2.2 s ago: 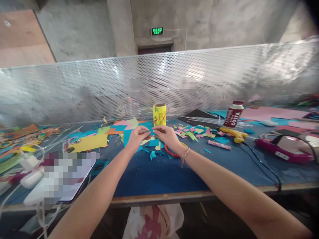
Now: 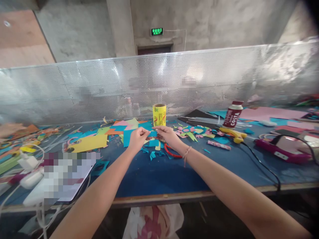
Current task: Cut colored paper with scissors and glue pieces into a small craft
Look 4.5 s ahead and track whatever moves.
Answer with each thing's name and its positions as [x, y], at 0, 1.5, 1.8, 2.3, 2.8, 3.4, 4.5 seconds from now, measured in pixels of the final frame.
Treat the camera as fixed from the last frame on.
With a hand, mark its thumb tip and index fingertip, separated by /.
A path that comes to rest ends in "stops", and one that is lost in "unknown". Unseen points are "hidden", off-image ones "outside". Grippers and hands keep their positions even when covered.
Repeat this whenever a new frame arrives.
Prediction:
right hand: [154, 131]/[152, 130] [154, 135]/[155, 137] [154, 134]/[151, 132] [153, 135]/[152, 134] [153, 137]/[153, 133] [154, 136]/[155, 130] [155, 133]/[154, 128]

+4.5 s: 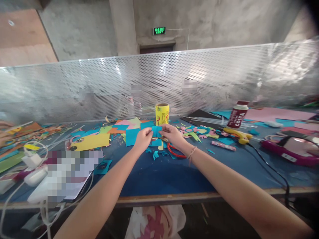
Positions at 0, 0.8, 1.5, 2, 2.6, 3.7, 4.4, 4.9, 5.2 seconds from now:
small blue paper piece: [157, 131] [156, 133] [155, 134] [155, 134] [155, 133] [151, 129] [155, 134] stops
left hand: [155, 132]/[155, 130] [152, 134]/[154, 131] [155, 133]/[154, 131] [156, 135]/[154, 132] [157, 136]/[155, 133] [150, 127]/[148, 129] [155, 130]/[154, 132] stops
right hand: [159, 132]/[157, 127] [161, 134]/[157, 132] [157, 133]/[157, 131] [158, 134]/[157, 131] [157, 133]/[157, 134] [168, 128]/[167, 130] [157, 132]/[158, 136] [160, 134]/[157, 126] [158, 134]/[156, 129]

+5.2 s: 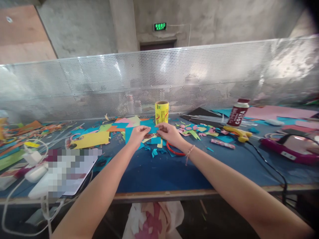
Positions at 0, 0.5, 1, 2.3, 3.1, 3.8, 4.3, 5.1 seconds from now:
right hand: [157, 131]/[155, 127] [155, 134]/[157, 137] [156, 136]/[153, 132] [157, 134]/[153, 132] [158, 133]/[156, 130] [156, 132]/[155, 131] [157, 133]/[153, 130] [159, 131]/[156, 132]

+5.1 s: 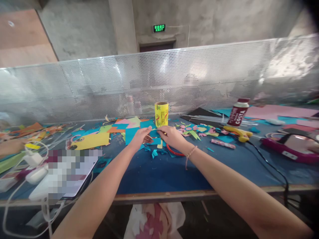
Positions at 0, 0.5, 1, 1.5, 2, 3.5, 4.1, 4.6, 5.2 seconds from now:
left hand: [153, 128]/[152, 134] [155, 135]/[152, 132] [154, 136]/[154, 133] [153, 135]/[152, 131] [152, 135]/[153, 133] [155, 136]/[153, 130] [154, 136]/[153, 132] [155, 137]/[153, 135] [155, 133]/[153, 136]

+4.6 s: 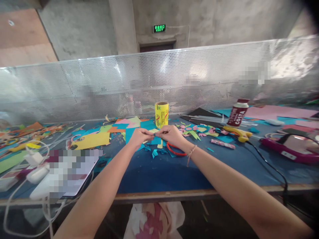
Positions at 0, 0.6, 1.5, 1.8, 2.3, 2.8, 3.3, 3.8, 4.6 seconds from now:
left hand: [156, 137]/[153, 135] [155, 133]/[153, 136] [156, 133]/[153, 136] [152, 129]/[150, 132] [152, 134]/[154, 132] [156, 135]/[156, 129] [153, 133]/[154, 125] [154, 133]/[153, 131] [150, 130]/[151, 128]
right hand: [157, 135]/[156, 136] [158, 133]/[157, 135] [158, 133]/[159, 136] [155, 133]/[156, 135] [155, 134]/[159, 137] [156, 133]/[161, 136] [158, 133]/[157, 132] [159, 134]/[154, 128] [160, 132]/[152, 132]

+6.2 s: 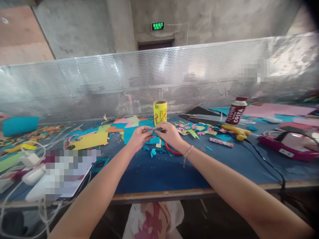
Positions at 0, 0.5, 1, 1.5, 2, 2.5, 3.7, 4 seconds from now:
small blue paper piece: [153, 131] [153, 132] [153, 132] [153, 132] [148, 127] [150, 131] [154, 132] [152, 134]
left hand: [154, 132]/[152, 129] [153, 131]/[152, 131] [153, 130]/[152, 131] [153, 130]/[151, 131] [145, 125]/[144, 126] [148, 128]/[147, 129] [153, 135]/[153, 137] [153, 134]/[150, 137]

